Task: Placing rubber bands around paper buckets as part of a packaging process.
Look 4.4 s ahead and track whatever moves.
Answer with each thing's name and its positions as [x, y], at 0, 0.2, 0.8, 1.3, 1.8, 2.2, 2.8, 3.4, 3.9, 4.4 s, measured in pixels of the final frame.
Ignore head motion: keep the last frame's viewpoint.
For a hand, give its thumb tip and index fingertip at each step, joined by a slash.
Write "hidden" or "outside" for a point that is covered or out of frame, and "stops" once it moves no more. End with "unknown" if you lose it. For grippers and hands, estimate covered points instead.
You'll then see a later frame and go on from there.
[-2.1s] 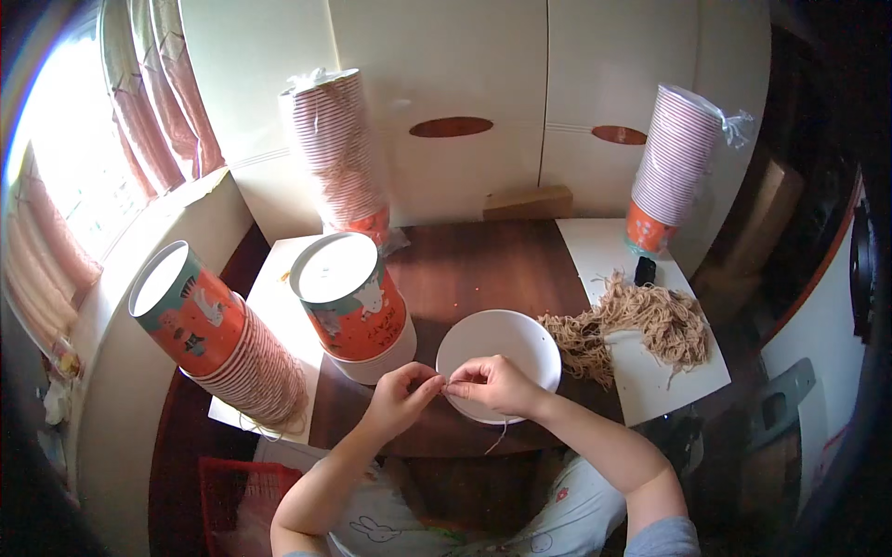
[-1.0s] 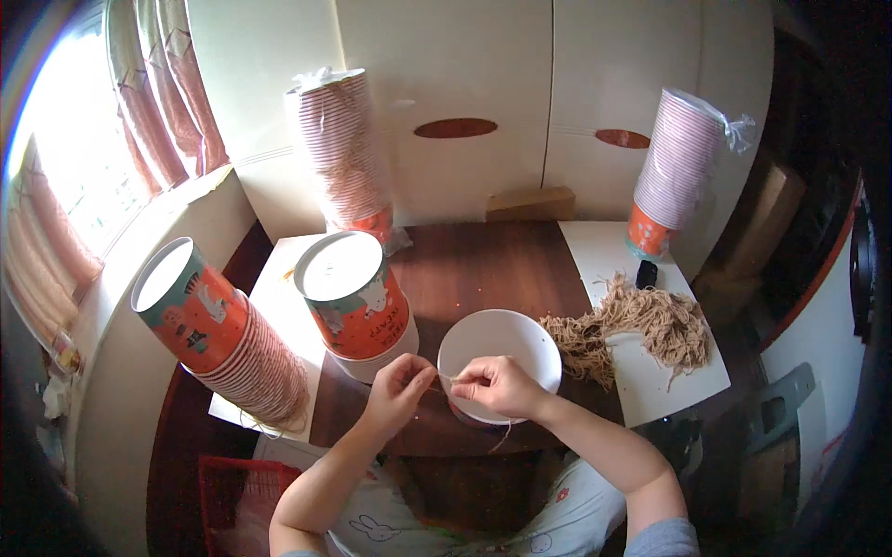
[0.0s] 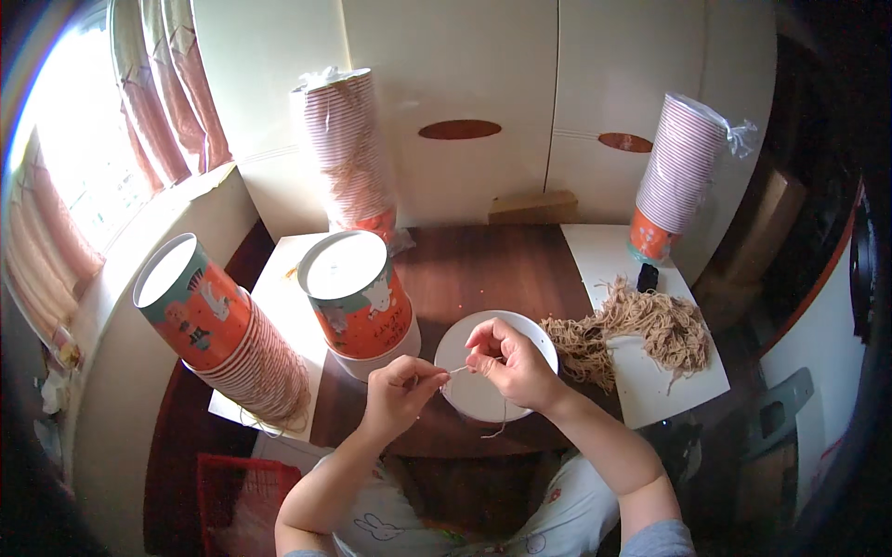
piece of tan twine: [471, 369] [480, 358] [510, 335] [515, 340] [524, 394] [563, 332] [540, 423] [535, 427] [566, 411] [550, 413]
left hand: [442, 379]/[437, 376] [441, 380]/[438, 374] [436, 394]/[435, 390] [442, 396]/[441, 393] [455, 341]/[450, 317] [458, 384]/[442, 355] [499, 414]/[494, 375] [509, 414]/[510, 399] [458, 377]/[452, 377] [468, 359]/[470, 352]
right hand: [468, 359]/[471, 349] [479, 345]/[488, 333] [535, 309]/[545, 299] [545, 309]/[551, 302] [576, 382]/[553, 341] [589, 265]/[597, 260] [513, 353]/[486, 385] [530, 351]/[500, 388] [549, 360]/[512, 383] [491, 357]/[478, 317]

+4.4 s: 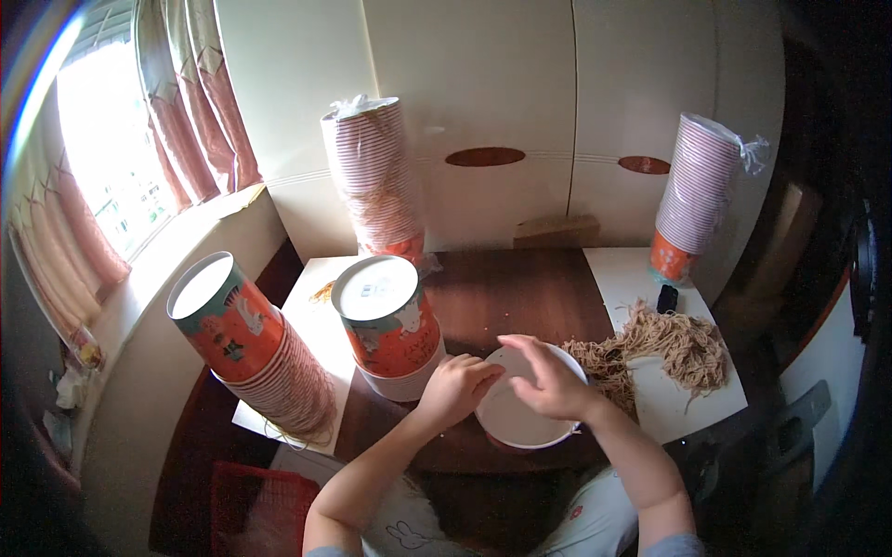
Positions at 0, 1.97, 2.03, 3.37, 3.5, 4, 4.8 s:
orange paper bucket with white interior: [531, 398] [528, 411] [530, 415] [541, 427] stops
piece of tan twine: [571, 430] [540, 429] [544, 428] [546, 438] [547, 438] [489, 398] [488, 401]
left hand: [494, 378]/[497, 372] [485, 390]/[489, 366] [487, 394]/[488, 372] [485, 406]/[493, 396] [481, 408]/[490, 398] [471, 396]/[474, 397] [487, 403]/[489, 398]
right hand: [517, 376]/[506, 338] [506, 365]/[508, 363] [508, 369]/[510, 367] [504, 399]/[499, 396] [502, 400]/[496, 397] [503, 408]/[500, 396] [507, 393]/[500, 397]

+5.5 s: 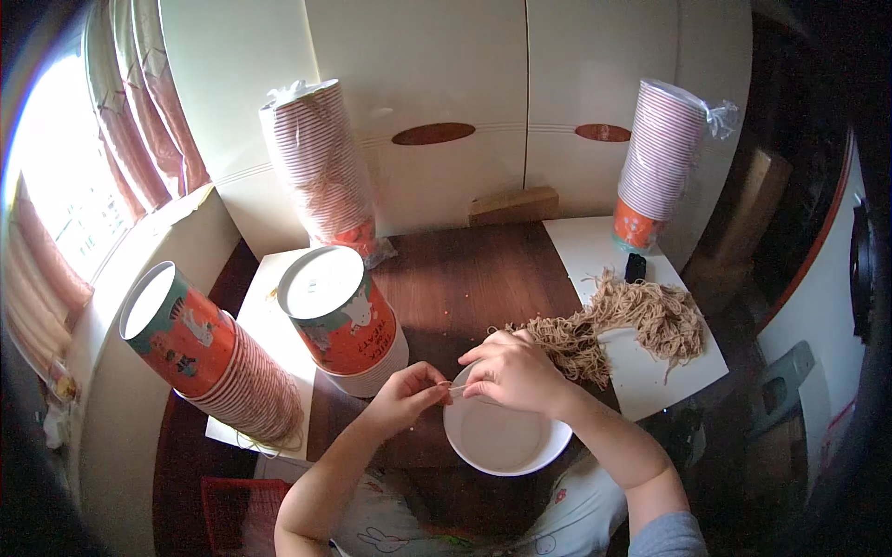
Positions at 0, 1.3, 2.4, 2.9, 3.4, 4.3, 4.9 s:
piece of tan twine: [456, 389] [437, 396] [444, 389] [442, 390] [438, 392] [440, 390] [438, 381]
left hand: [444, 387]/[444, 388] [430, 406]/[427, 397] [438, 392]/[435, 384] [436, 386]/[445, 393] [433, 384]/[442, 389] [429, 384]/[428, 386] [431, 379]/[431, 376]
right hand: [469, 390]/[476, 383] [445, 392]/[448, 375] [446, 387]/[454, 372] [449, 388]/[454, 379] [445, 394]/[447, 389] [449, 390]/[452, 385] [446, 386]/[448, 383]

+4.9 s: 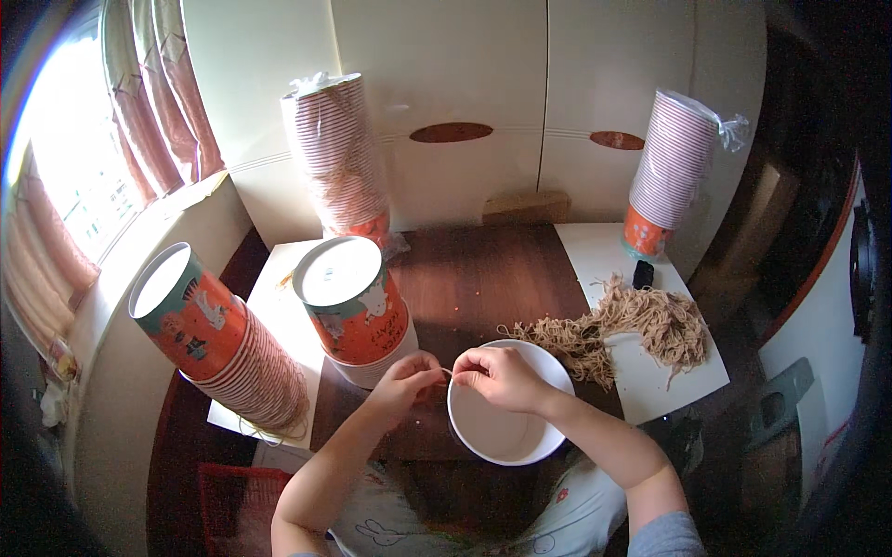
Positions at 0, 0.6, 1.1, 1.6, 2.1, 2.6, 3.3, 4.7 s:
orange paper bucket with white interior: [511, 404] [505, 404] [502, 407] [500, 413] [497, 407] [148, 245] [185, 306] [185, 306]
orange paper bucket with white interior: [351, 299] [351, 299] [351, 299] [351, 299] [351, 299] [351, 299] [351, 299] [320, 236]
piece of tan twine: [449, 375] [449, 376] [448, 377] [444, 379] [306, 397] [149, 391] [224, 414] hidden
left hand: [441, 373]/[441, 370] [457, 390]/[451, 365] [450, 389]/[439, 381] [449, 397]/[436, 381] [440, 391]/[428, 382] [116, 286]/[110, 287] [132, 312]/[113, 291] [314, 214]/[303, 213]
right hand: [456, 379]/[459, 377] [450, 372]/[455, 353] [450, 364]/[465, 350] [448, 369]/[461, 354] [428, 457]/[432, 436] [199, 433]/[184, 422] [258, 446]/[247, 434] [485, 397]/[486, 390]

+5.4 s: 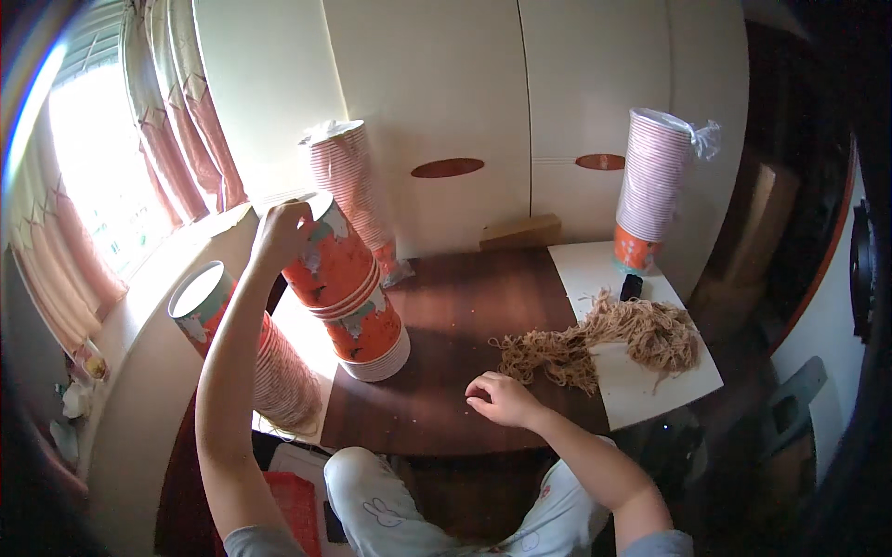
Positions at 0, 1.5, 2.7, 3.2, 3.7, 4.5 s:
orange paper bucket with white interior: [323, 251] [485, 356] [461, 398] [466, 395] [478, 387] [477, 385]
piece of tan twine: hidden hidden [507, 345] [562, 242] [523, 385] [516, 379]
left hand: [308, 219]/[304, 218] [409, 340]/[427, 339] [417, 366]/[421, 359] [426, 376]/[421, 367] [425, 355]/[427, 351] [428, 377]/[434, 386]
right hand: [470, 401]/[471, 393] [534, 359]/[521, 350] [517, 341]/[517, 339] [578, 146]/[576, 142] [448, 381]/[451, 375] [440, 378]/[441, 375]

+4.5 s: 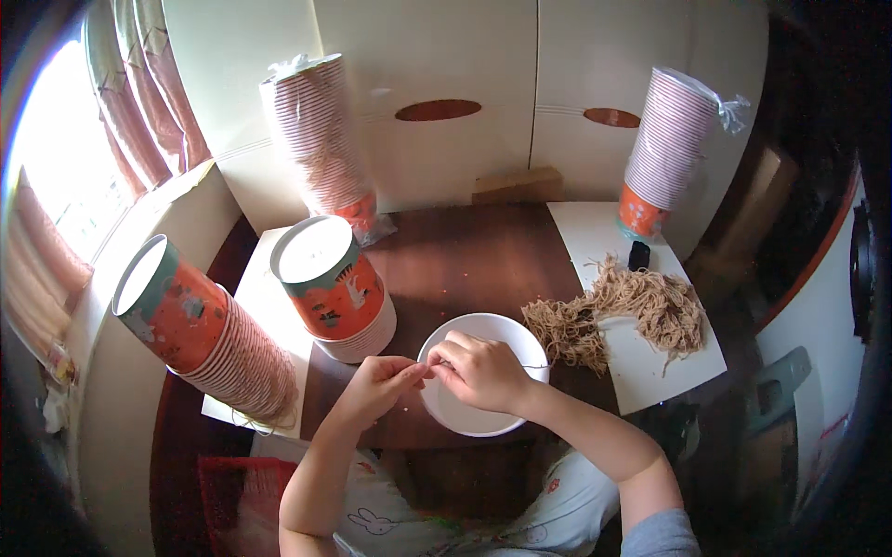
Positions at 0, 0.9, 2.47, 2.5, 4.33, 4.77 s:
piece of tan twine: [530, 368] [531, 367] [504, 347] [504, 346] [439, 359] [437, 362]
left hand: [424, 366]/[430, 374] [413, 374]/[416, 369] [364, 356]/[368, 359] [364, 356]/[367, 359] [437, 369]/[435, 365] [428, 362]/[430, 365]

